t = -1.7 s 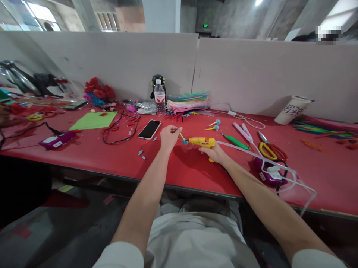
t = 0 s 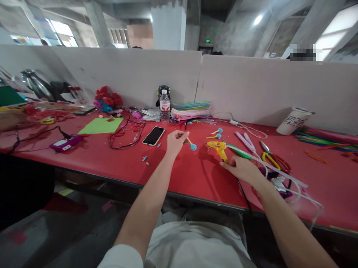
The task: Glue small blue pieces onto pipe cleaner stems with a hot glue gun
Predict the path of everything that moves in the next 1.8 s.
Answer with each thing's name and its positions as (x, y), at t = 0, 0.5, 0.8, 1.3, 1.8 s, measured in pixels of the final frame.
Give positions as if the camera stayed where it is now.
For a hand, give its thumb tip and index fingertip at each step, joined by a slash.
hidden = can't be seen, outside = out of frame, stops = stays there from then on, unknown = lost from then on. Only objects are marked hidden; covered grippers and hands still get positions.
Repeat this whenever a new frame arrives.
yellow pipe cleaner stem with blue flower head: (191, 144) (202, 132) (198, 133) (188, 146) (193, 157)
small blue piece: (148, 164) (148, 164) (164, 157) (194, 143) (195, 143)
left hand: (189, 132)/(187, 136) (198, 118)/(196, 122) (196, 119)/(193, 122) (189, 134)/(186, 136) (197, 147)/(197, 148)

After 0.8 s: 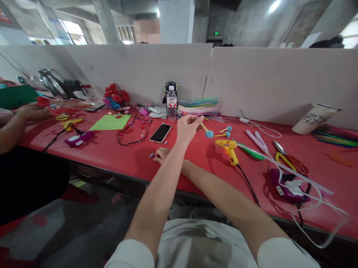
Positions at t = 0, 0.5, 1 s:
yellow pipe cleaner stem with blue flower head: (207, 131) (195, 143) (200, 155)
small blue piece: (171, 154) (202, 141) (203, 141)
left hand: (204, 116)/(202, 120) (196, 131)/(193, 133) (205, 145)/(205, 146)

